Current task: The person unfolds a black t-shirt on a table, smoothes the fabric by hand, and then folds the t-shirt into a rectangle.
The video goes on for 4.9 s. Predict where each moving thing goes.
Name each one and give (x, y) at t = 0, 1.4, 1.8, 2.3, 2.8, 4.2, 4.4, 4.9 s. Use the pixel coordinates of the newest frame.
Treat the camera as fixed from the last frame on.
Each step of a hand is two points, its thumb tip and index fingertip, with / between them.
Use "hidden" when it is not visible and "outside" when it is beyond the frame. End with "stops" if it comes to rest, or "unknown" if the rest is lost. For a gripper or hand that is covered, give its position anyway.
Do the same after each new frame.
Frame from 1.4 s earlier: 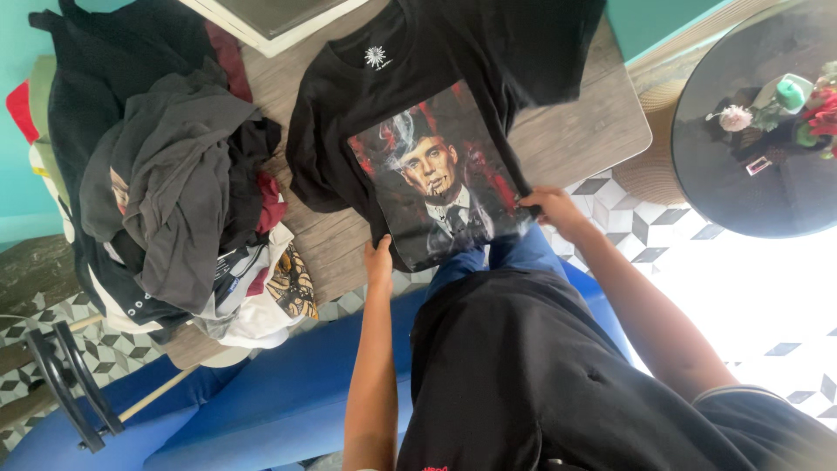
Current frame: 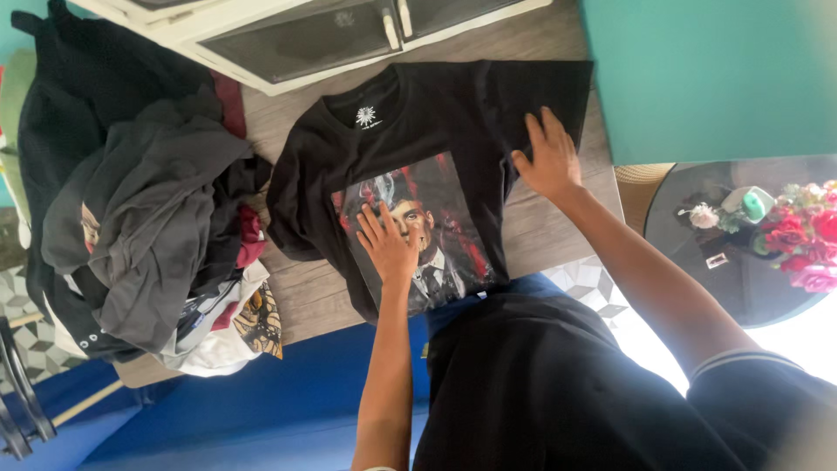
left hand: (414, 224)/(381, 205) (450, 237)/(418, 211) (448, 238)/(417, 210) (443, 238)/(416, 210) (443, 237)/(415, 209) (496, 218)/(487, 232) (481, 234)/(476, 225) (424, 271)/(404, 244)
right hand: (515, 157)/(531, 119) (507, 182)/(509, 196) (510, 178)/(513, 188) (522, 204)/(514, 198) (524, 222)/(516, 211) (498, 257)/(486, 253) (500, 251)/(490, 252) (579, 270)/(585, 275)

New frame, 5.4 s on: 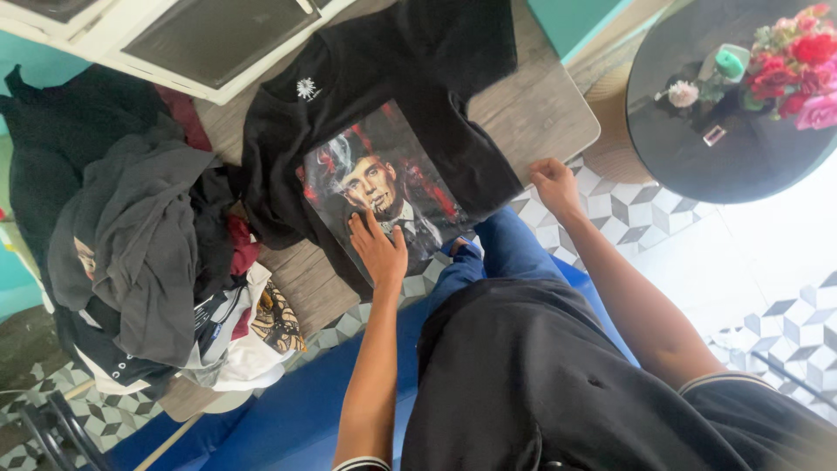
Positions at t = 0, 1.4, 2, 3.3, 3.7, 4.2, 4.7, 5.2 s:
black t-shirt with portrait print: (366, 149) (366, 149) (366, 149) (398, 139) (396, 138) (389, 134) (385, 145) (401, 130)
left hand: (397, 227)/(367, 209) (423, 151)/(396, 127) (421, 146)/(397, 121) (253, 241)/(252, 251) (266, 249)/(255, 259) (353, 229)/(330, 214) (315, 174)/(289, 160) (313, 123)/(293, 107)
right hand: (537, 177)/(536, 169) (456, 30)/outside (457, 54)/(466, 6) (412, 197)/(396, 165) (413, 197)/(396, 166) (396, 228)/(387, 190) (404, 113)/(403, 73) (444, 35)/outside

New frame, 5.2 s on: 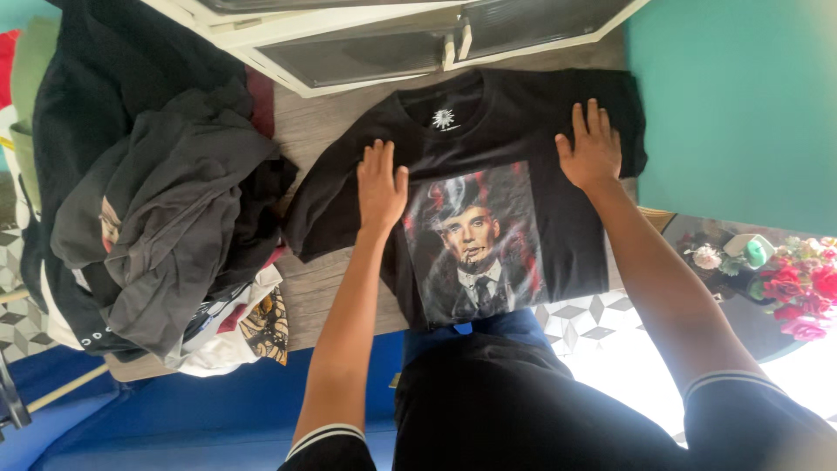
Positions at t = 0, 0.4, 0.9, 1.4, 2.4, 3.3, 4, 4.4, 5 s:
left hand: (400, 168)/(386, 143) (309, 196)/(294, 188) (313, 213)/(291, 207) (274, 198)/(255, 183) (315, 205)/(283, 185) (429, 299)/(417, 299) (393, 309)/(387, 307) (403, 306)/(405, 307) (378, 236)/(348, 220)
right hand: (558, 139)/(578, 105) (561, 133)/(584, 97) (524, 167)/(537, 136) (455, 252)/(457, 218) (453, 250)/(455, 216) (471, 293)/(471, 263) (525, 285)/(526, 254) (521, 285)/(522, 256) (526, 213)/(538, 179)

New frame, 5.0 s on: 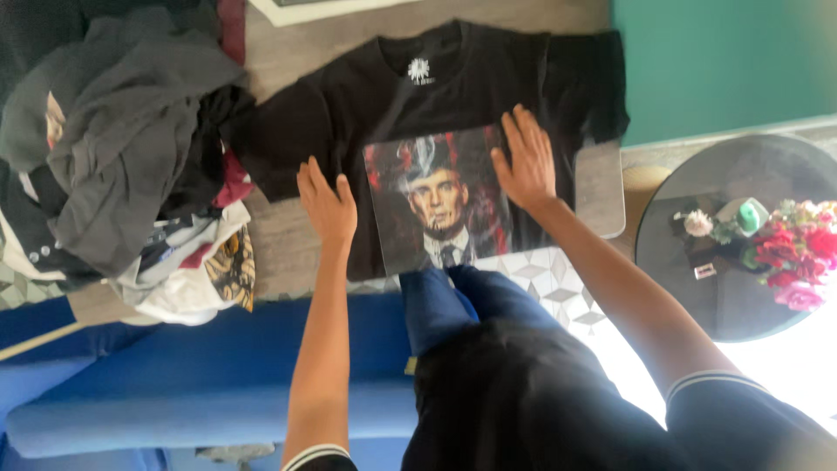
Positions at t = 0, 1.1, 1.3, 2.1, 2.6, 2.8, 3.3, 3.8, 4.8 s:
left hand: (342, 177)/(311, 159) (416, 157)/(386, 126) (404, 199)/(381, 172) (440, 254)/(424, 226) (355, 263)/(329, 241) (337, 258)/(306, 240) (381, 194)/(357, 166) (390, 178)/(359, 149) (516, 107)/(502, 72)
right hand: (497, 152)/(509, 114) (461, 145)/(471, 104) (460, 191)/(466, 154) (449, 261)/(452, 228) (544, 230)/(561, 199) (541, 228)/(561, 198) (504, 219)/(515, 189) (541, 163)/(556, 134) (547, 61)/(561, 19)

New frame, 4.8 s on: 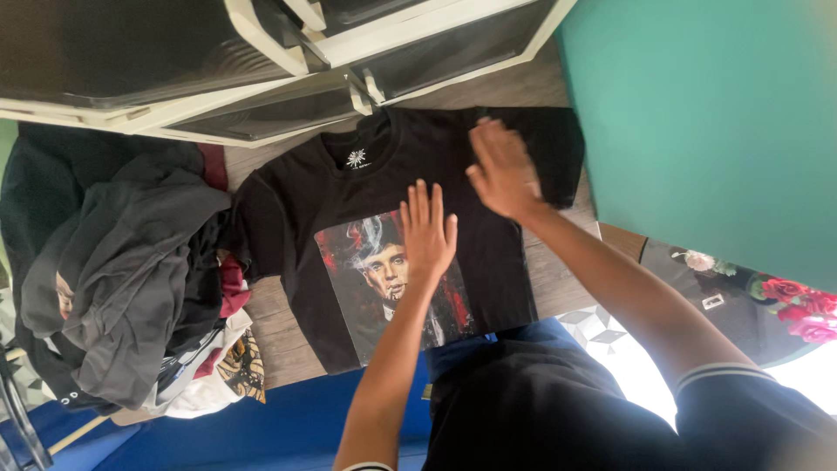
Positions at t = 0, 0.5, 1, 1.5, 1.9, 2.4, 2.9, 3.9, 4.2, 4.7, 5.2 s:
black t-shirt with portrait print: (385, 230) (385, 230) (385, 230) (385, 230) (385, 230) (385, 230) (385, 230) (412, 229) (411, 236) (398, 251) (398, 251)
left hand: (453, 214)/(434, 186) (458, 217)/(442, 188) (420, 243)/(399, 218) (333, 277)/(305, 258) (404, 333)/(389, 305) (360, 352)/(337, 329) (396, 369)/(385, 340) (225, 250)/(208, 234) (225, 252)/(202, 236) (299, 280)/(270, 267) (301, 260)/(273, 250)
right hand: (473, 171)/(480, 132) (488, 142)/(499, 103) (441, 223)/(445, 184) (469, 242)/(479, 209) (417, 329)/(417, 299) (484, 319)/(500, 294) (442, 353)/(446, 325) (396, 306)/(401, 276) (397, 308)/(401, 278) (451, 234)/(466, 204) (469, 185)/(475, 153)

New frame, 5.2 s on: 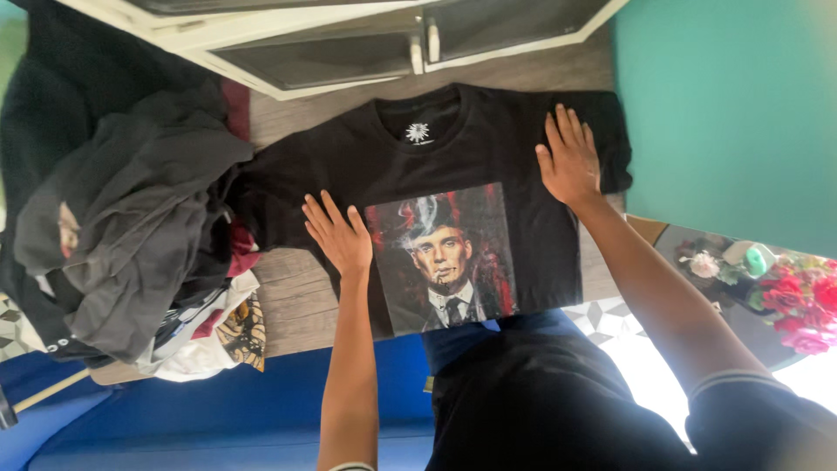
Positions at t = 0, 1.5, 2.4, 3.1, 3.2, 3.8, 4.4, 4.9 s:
left hand: (349, 207)/(318, 193) (350, 139)/(320, 116) (395, 282)/(374, 255) (375, 320)/(353, 294) (394, 323)/(374, 295) (386, 328)/(371, 300) (370, 313)/(352, 286) (424, 280)/(409, 252)
right hand: (541, 147)/(552, 115) (484, 188)/(489, 154) (461, 277)/(470, 243) (511, 299)/(534, 275) (479, 314)/(495, 285) (513, 311)/(532, 288) (558, 247)/(573, 243) (592, 177)/(588, 174)

